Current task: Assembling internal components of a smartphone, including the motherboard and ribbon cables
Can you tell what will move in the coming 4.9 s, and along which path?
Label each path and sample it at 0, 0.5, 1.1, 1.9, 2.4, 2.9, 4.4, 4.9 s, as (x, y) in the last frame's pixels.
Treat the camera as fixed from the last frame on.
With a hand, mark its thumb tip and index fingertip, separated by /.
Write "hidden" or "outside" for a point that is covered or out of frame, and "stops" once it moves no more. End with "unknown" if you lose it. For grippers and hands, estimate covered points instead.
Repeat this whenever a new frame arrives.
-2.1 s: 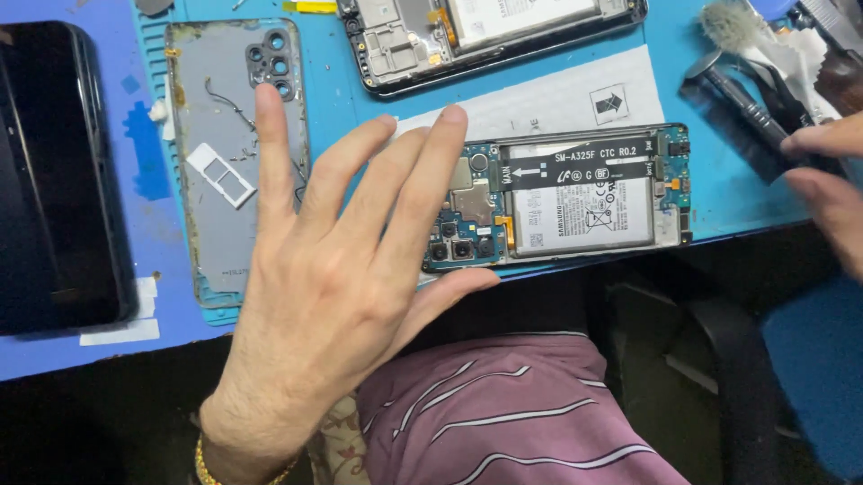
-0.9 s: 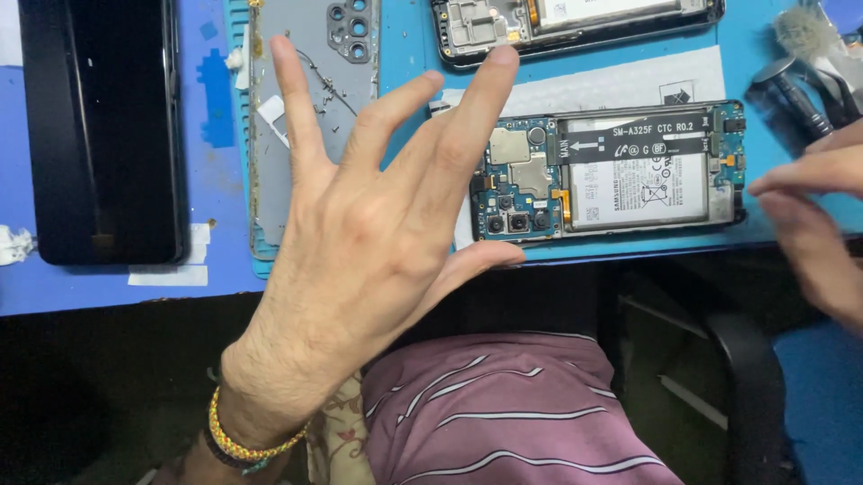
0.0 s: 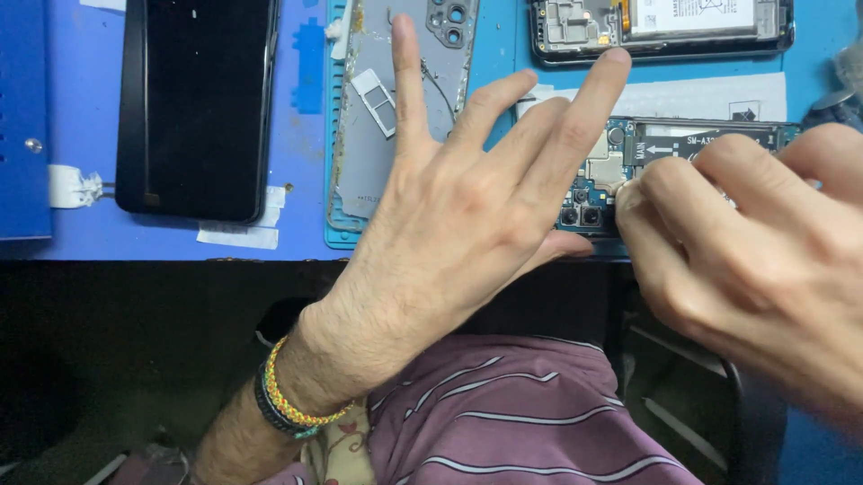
opened smartphone with blue motherboard and battery: (654, 151) (661, 177) (663, 183) (650, 172) (659, 185) (657, 190) (698, 179) (700, 174)
left hand: (590, 250)/(614, 57) (594, 248)/(610, 59) (586, 246)/(586, 95) (582, 247)/(593, 82) (583, 249)/(590, 81) (584, 249)/(588, 82) (571, 245)/(609, 85) (573, 242)/(613, 85)
right hand: (669, 164)/(683, 233) (716, 174)/(713, 139) (635, 156)/(649, 136) (641, 157)/(633, 57) (662, 134)/(685, 59) (640, 164)/(671, 79) (822, 231)/(778, 165) (799, 210)/(809, 163)

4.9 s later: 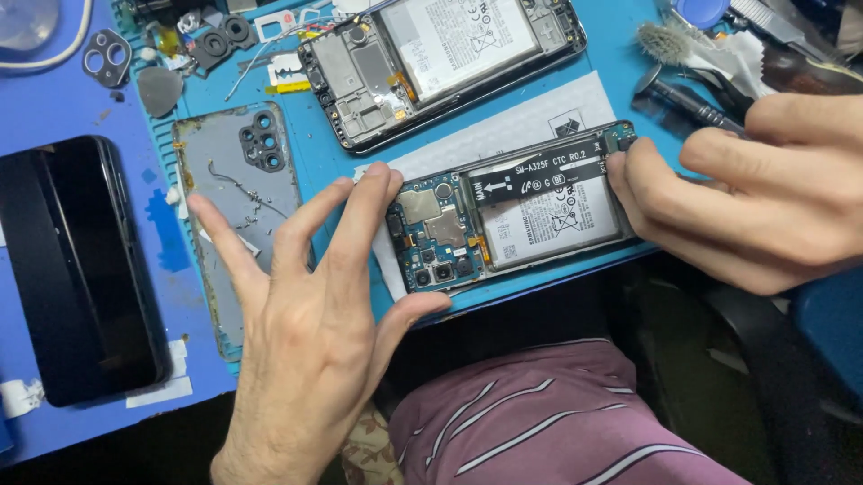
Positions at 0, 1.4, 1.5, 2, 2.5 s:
right hand: (631, 208)/(631, 155) (664, 120)/(621, 117) (641, 107)/(637, 95) (632, 170)/(634, 117) (655, 156)/(632, 92)

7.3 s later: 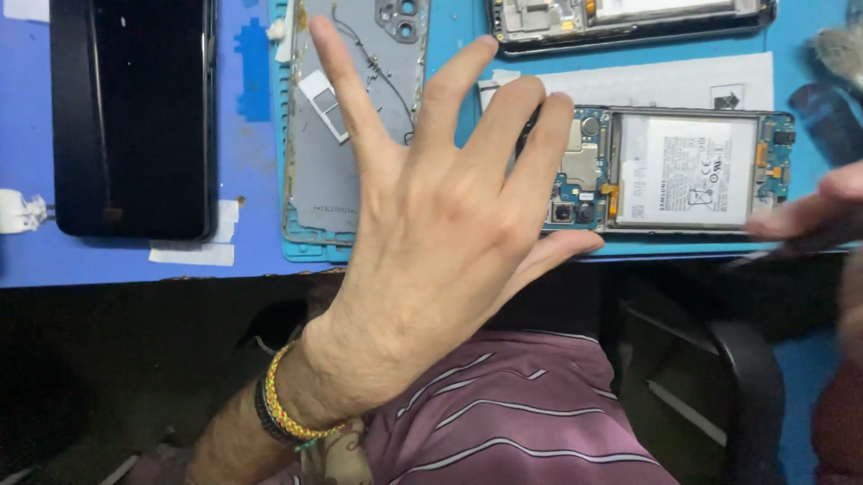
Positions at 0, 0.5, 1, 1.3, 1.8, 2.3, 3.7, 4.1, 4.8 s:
dark precision screwdriver: hidden (729, 219) (730, 228) (736, 210) (733, 218) (738, 230) hidden hidden (787, 189)
left hand: (597, 242)/(545, 103) (592, 248)/(538, 106) (595, 249)/(541, 105) (589, 236)/(593, 96) (559, 175)/(576, 215) (589, 194)/(595, 234) (611, 204)/(607, 238) (591, 205)/(590, 227) (561, 66)/(633, 79)

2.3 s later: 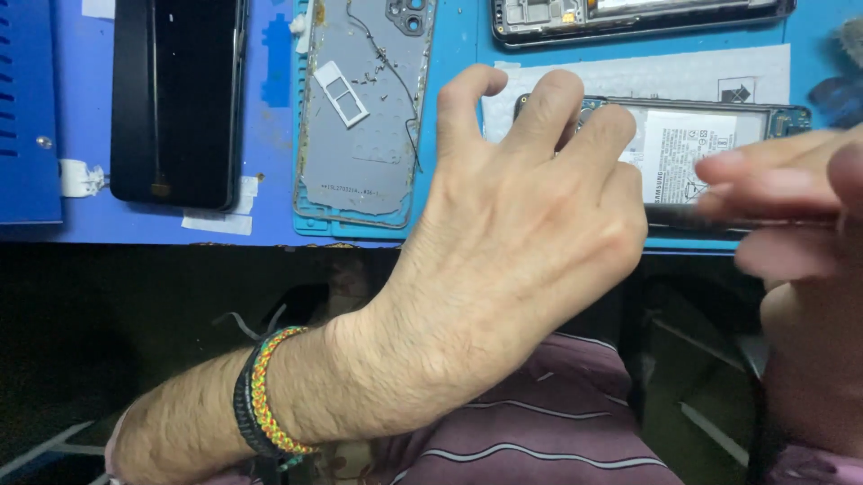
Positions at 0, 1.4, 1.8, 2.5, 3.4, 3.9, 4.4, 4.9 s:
dark precision screwdriver: (735, 220) hidden hidden (826, 191) (804, 220) (859, 178) outside outside
left hand: (580, 178)/(586, 219) (604, 189)/(600, 224) (585, 191)/(586, 214) (553, 49)/(625, 62) unknown

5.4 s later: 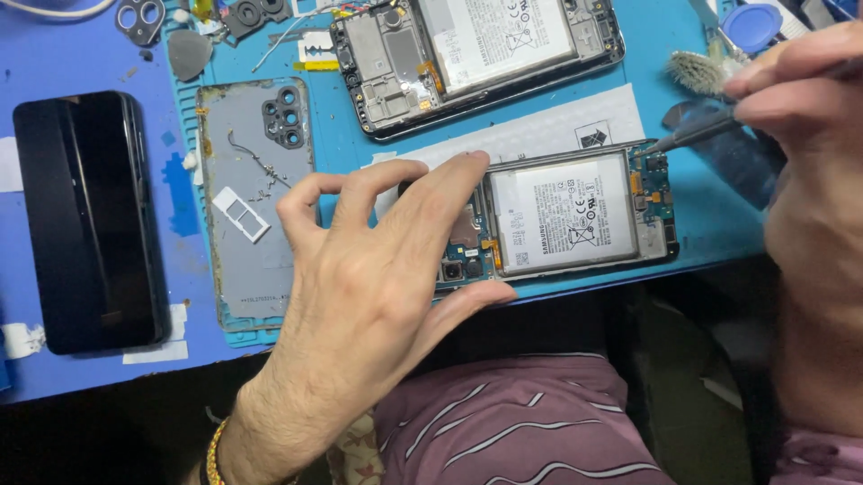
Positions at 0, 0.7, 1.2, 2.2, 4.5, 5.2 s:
opened smartphone with blue motherboard and battery: (539, 218) (543, 225) (536, 230) (606, 245) (606, 245) (519, 229)
dark precision screwdriver: (721, 123) (732, 123) (719, 157) (731, 139) outside (662, 196)
left hand: (514, 291)/(474, 169) (533, 314)/(474, 180) (541, 326)/(474, 176) (594, 188)/(619, 168) (535, 213)/(517, 181) (480, 297)/(414, 191)
right hand: (804, 87)/(754, 113) (817, 73)/(757, 47) (789, 111)/(729, 70) (794, 91)/(789, 45) (830, 82)/(813, 27) (651, 167)/(621, 156)

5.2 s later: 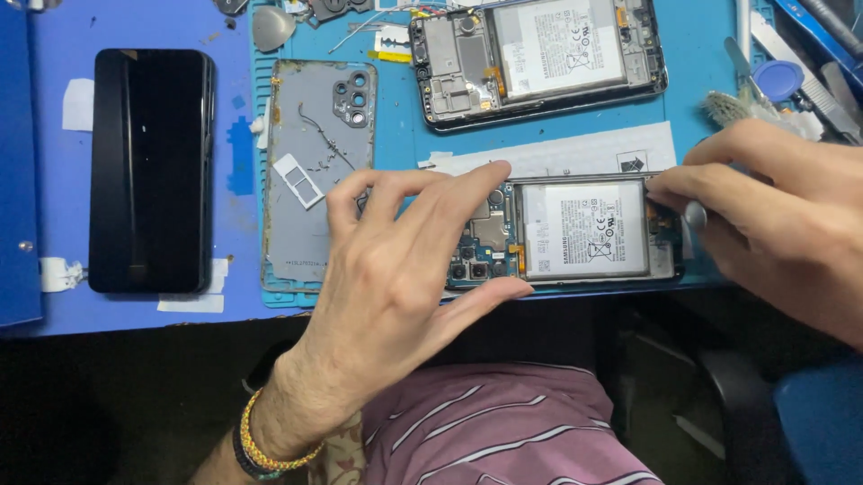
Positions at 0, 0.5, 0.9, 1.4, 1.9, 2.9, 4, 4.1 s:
dark precision screwdriver: (699, 216) (684, 220) (774, 186) (718, 243) (694, 223) (608, 139) hidden hidden
left hand: (533, 283)/(496, 175) (532, 288)/(481, 175) (536, 286)/(479, 172) (531, 285)/(479, 170) (535, 284)/(481, 171) (533, 290)/(481, 167) (505, 303)/(447, 184) (504, 302)/(452, 182)
right hand: (691, 189)/(664, 175) (697, 196)/(667, 170) (724, 179)/(710, 138) (727, 220)/(661, 180) (669, 200)/(663, 186) (554, 113)/(561, 110) unknown

